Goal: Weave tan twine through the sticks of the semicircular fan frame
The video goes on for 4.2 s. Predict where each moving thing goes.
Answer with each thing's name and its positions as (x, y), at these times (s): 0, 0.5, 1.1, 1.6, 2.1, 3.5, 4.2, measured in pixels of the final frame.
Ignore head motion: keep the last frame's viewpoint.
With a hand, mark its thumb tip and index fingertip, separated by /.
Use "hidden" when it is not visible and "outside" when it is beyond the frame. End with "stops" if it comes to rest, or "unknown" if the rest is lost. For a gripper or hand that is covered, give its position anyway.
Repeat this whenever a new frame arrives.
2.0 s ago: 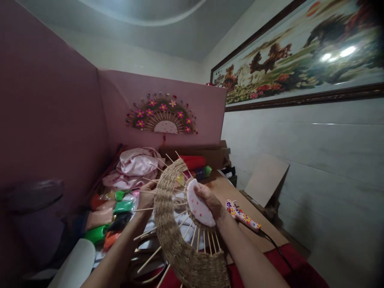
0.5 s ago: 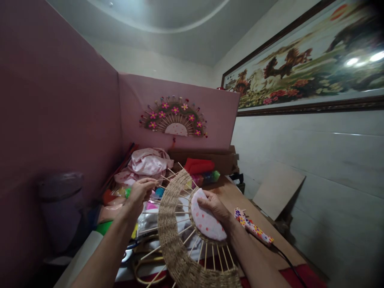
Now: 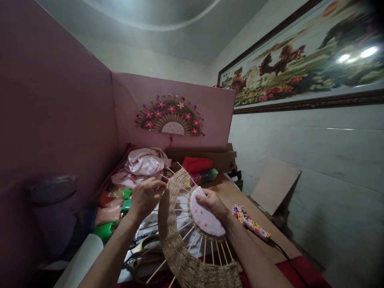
semicircular woven fan frame: (189, 231) (190, 231) (191, 231) (192, 229) (193, 226) (195, 223) (196, 221)
left hand: (162, 188)/(166, 187) (163, 189)/(167, 190) (165, 184)/(166, 189) (150, 172)/(166, 186) (151, 172)/(169, 185) (166, 183)/(164, 185) (166, 187)/(169, 189)
right hand: (197, 197)/(195, 197) (197, 196)/(195, 196) (199, 195)/(196, 194) (201, 193)/(197, 193) (204, 190)/(201, 192) (206, 187)/(204, 188) (208, 186)/(205, 187)

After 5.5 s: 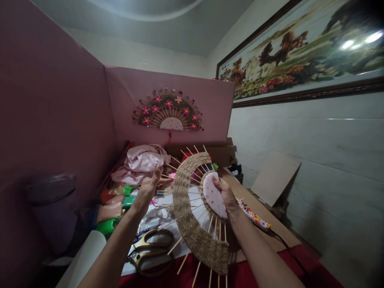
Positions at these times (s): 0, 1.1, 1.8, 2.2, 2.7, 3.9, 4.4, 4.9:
semicircular woven fan frame: (200, 210) (201, 204) (203, 203) (204, 203) (205, 195) (208, 190) (209, 191) (210, 187)
tan twine strand: (167, 179) (173, 181) (172, 178) (173, 182) (174, 183) (180, 185) stops
left hand: (160, 171)/(172, 181) (173, 183)/(174, 185) (167, 173)/(177, 184) (160, 170)/(178, 183) (166, 172)/(177, 185) (180, 186)/(176, 197) (175, 178)/(175, 199) unknown
right hand: (212, 178)/(210, 177) (217, 176)/(216, 176) (218, 175)/(217, 176) (218, 176)/(215, 177) (222, 173)/(222, 174) (227, 173)/(226, 175) stops

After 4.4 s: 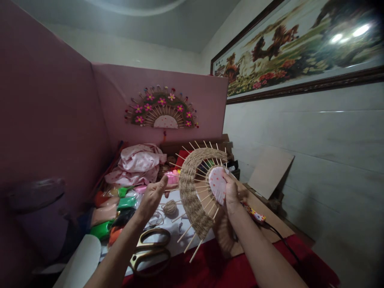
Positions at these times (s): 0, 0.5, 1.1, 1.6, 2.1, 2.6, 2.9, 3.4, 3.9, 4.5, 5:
semicircular woven fan frame: (205, 188) (206, 184) (208, 178) (210, 178) (211, 178) (212, 178) (213, 177) (214, 175) stops
tan twine strand: (172, 188) (174, 185) (175, 183) (179, 184) (178, 186) (177, 189) (180, 190) (183, 187) (181, 187) (184, 196) (186, 195)
right hand: (222, 171)/(219, 173) (224, 171)/(222, 173) (229, 168)/(227, 170) (232, 168)/(230, 171) (232, 169)/(230, 171) (231, 171)/(229, 173) (233, 170)/(231, 173) (236, 170)/(234, 173) stops

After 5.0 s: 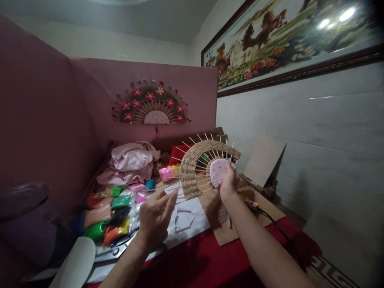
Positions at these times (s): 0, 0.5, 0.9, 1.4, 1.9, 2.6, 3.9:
tan twine strand: (178, 190) (175, 195) (177, 194) (177, 191) (182, 199) stops
left hand: (174, 197)/(177, 204) (163, 191)/(180, 196) (166, 191)/(180, 194) (176, 200)/(176, 199) (182, 204)/(185, 205) (184, 206)/(185, 195) (185, 199)/(186, 197)
right hand: (229, 161)/(226, 164) (227, 162)/(221, 165) (232, 161)/(226, 164) (237, 158)/(233, 161) (236, 160)/(232, 163) (236, 163)/(230, 164) (231, 165)/(225, 165)

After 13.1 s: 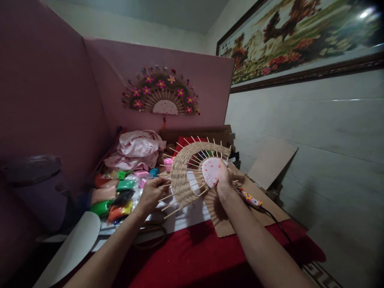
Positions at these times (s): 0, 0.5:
semicircular woven fan frame: (199, 170) (205, 163)
right hand: (221, 160)/(219, 163) (229, 161)/(225, 162)

